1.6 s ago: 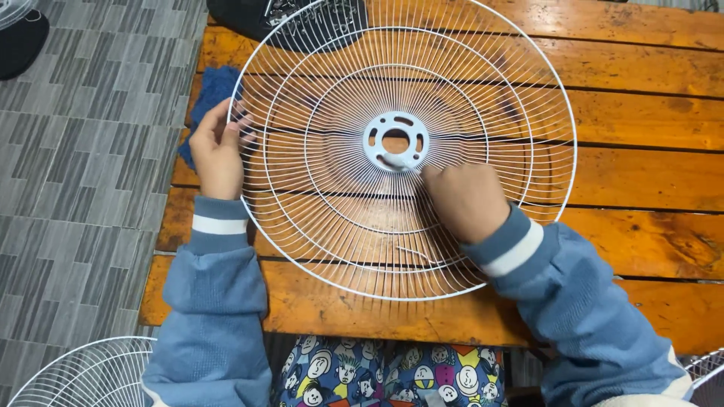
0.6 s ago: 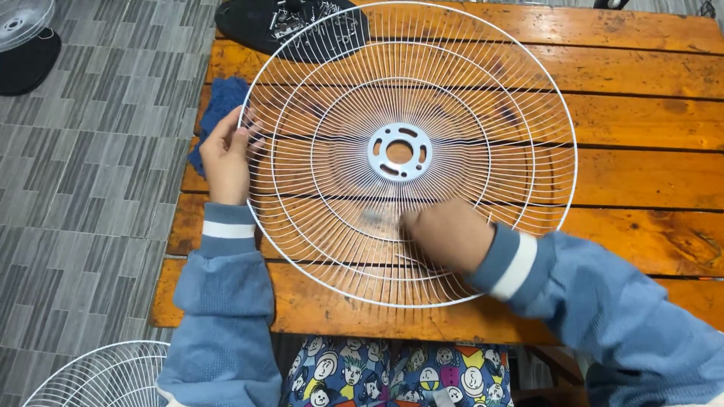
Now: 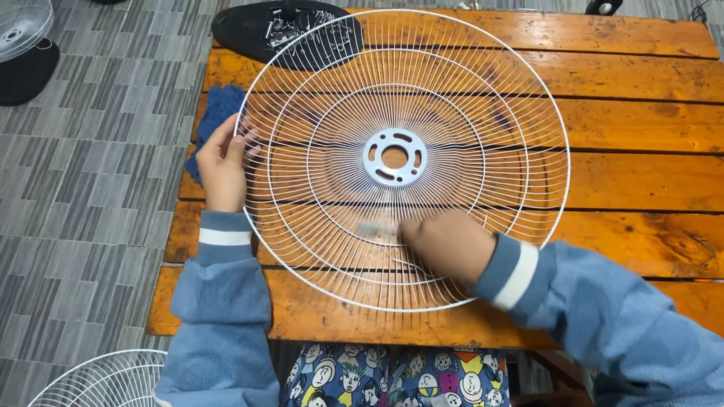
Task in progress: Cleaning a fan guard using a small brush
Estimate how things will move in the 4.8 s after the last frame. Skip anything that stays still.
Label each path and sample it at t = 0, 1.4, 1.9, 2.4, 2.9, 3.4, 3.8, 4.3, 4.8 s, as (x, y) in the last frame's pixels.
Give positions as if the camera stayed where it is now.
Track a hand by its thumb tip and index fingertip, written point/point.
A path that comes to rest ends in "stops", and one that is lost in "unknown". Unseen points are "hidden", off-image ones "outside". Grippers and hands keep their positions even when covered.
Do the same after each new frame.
small grey toothbrush: (382, 228) (386, 226) (399, 179) (389, 199) (368, 228) (375, 215) (378, 219) (379, 209) (393, 189)
right hand: (422, 228)/(422, 230) (429, 227)/(424, 226) (435, 202)/(432, 200) (430, 214)/(424, 212) (411, 239)/(403, 232) (416, 236)/(408, 227) (415, 236)/(408, 229) (421, 227)/(410, 218) (430, 211)/(421, 204)

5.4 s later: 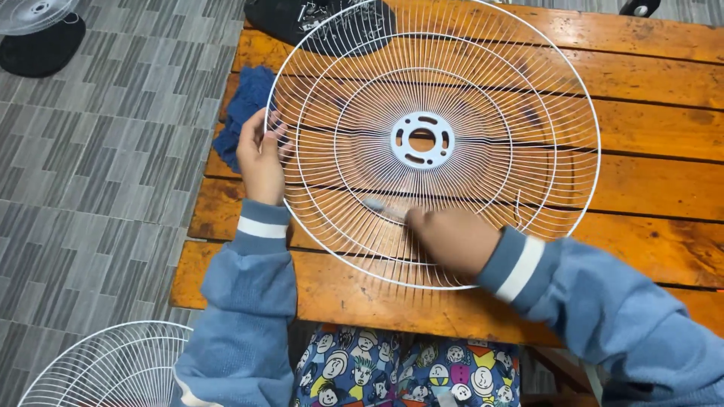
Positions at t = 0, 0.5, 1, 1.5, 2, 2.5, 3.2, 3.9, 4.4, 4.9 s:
small grey toothbrush: (388, 210) (402, 192) (424, 168) (406, 197) (388, 213) (414, 181) (397, 208) (393, 207) (412, 169) (414, 174)
left hand: (269, 135)/(264, 111) (274, 152)/(266, 131) (285, 166)/(271, 141) (279, 164)/(279, 133) (285, 164)/(276, 144) (276, 165)/(271, 142) (278, 168)/(289, 142) (277, 159)/(260, 140) (286, 169)/(276, 139) (288, 178)/(292, 141)
right hand: (433, 221)/(428, 217) (440, 210)/(435, 205) (460, 198)/(456, 191) (447, 218)/(438, 205) (434, 225)/(427, 217) (454, 203)/(443, 190) (440, 220)/(431, 209) (441, 216)/(429, 205) (448, 192)/(439, 182) (448, 202)/(440, 193)

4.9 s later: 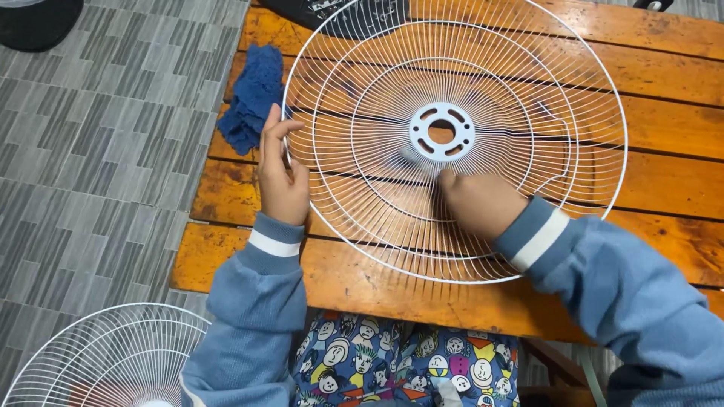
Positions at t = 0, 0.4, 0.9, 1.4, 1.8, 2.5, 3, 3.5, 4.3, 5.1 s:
small grey toothbrush: (424, 163) (397, 194) (408, 182) (427, 152) (390, 185) (384, 206) (390, 199) (395, 201) (395, 206) (406, 203)
left hand: (295, 164)/(302, 125) (305, 174)/(318, 157) (328, 192)/(330, 189) (338, 199)/(334, 201) (345, 188)/(335, 189) (304, 184)/(302, 173) (302, 177)/(302, 165) (308, 189)/(307, 167) (309, 181)/(311, 171) (307, 186)/(306, 175)
right hand: (458, 193)/(450, 184) (439, 207)/(436, 201) (439, 204)/(435, 193) (456, 181)/(451, 167) (426, 213)/(398, 189) (417, 240)/(405, 227) (430, 220)/(400, 203) (446, 215)/(425, 209) (438, 221)/(432, 222) (442, 212)/(437, 213)

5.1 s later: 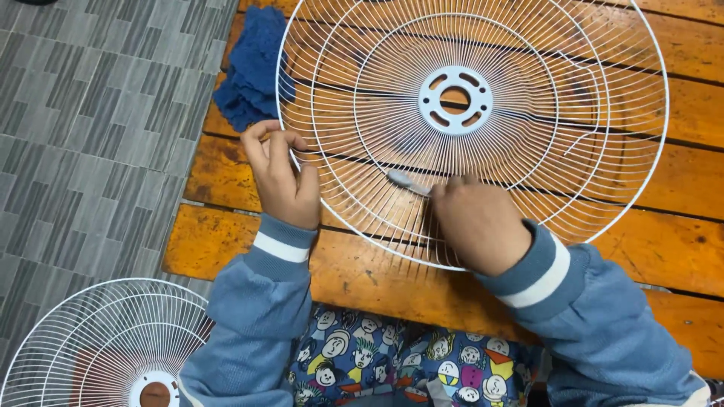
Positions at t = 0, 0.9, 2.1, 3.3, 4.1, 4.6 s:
white wire fan guard: (455, 101) (457, 96) (469, 105) (461, 101) (457, 102) (455, 102)
small grey toothbrush: (413, 187) (404, 191) (390, 214) (421, 175) (425, 171) (413, 183)
left hand: (305, 165)/(303, 153) (300, 163)/(296, 151) (342, 197)/(336, 178) (355, 206)/(332, 177) (343, 202)/(317, 175) (334, 195)/(322, 175)
right hand: (451, 199)/(446, 200) (441, 208)/(435, 208) (435, 220)/(430, 225) (460, 191)/(456, 196) (459, 193)/(457, 196) (466, 188)/(445, 186)

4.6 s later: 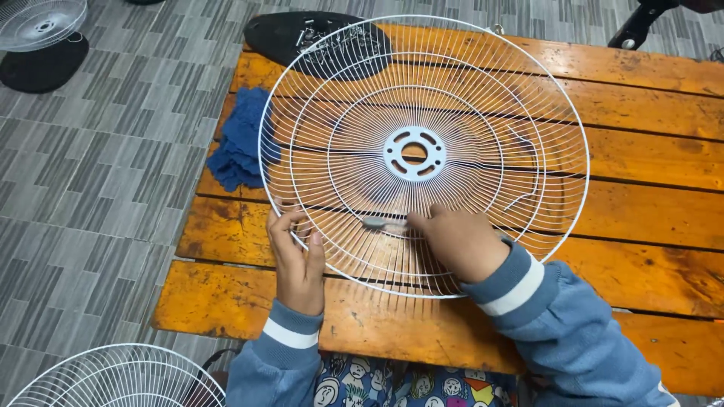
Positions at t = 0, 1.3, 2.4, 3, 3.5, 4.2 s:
small grey toothbrush: (388, 224) (378, 230) (373, 213) (350, 229) (378, 202) (376, 198)
left hand: (315, 236)/(304, 219) (311, 227)/(275, 208) (285, 181)/(270, 165) (291, 176)/(274, 148) (290, 177)/(259, 144) (297, 189)/(262, 133)
right hand: (434, 226)/(416, 226) (428, 256)/(403, 249) (416, 237)/(380, 209) (399, 248)/(365, 220) (418, 229)/(384, 204) (415, 230)/(383, 204)

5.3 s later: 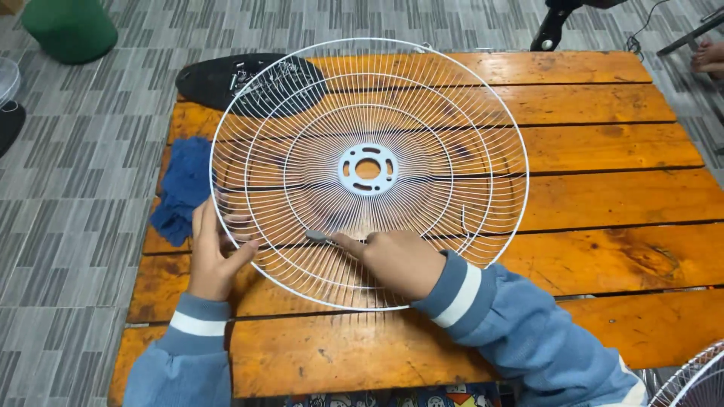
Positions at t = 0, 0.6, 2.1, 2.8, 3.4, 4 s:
small grey toothbrush: (327, 240) (305, 260) (293, 270) (294, 269) (313, 258) (316, 251)
left hand: (266, 247)/(223, 188) (249, 224)/(219, 188) (232, 222)/(211, 188) (237, 222)/(209, 186) (238, 232)/(209, 184) (231, 230)/(199, 181)
right hand: (363, 256)/(331, 236) (354, 273)/(319, 255) (346, 285)/(310, 266) (351, 284)/(313, 263) (358, 270)/(325, 250) (358, 268)/(322, 252)

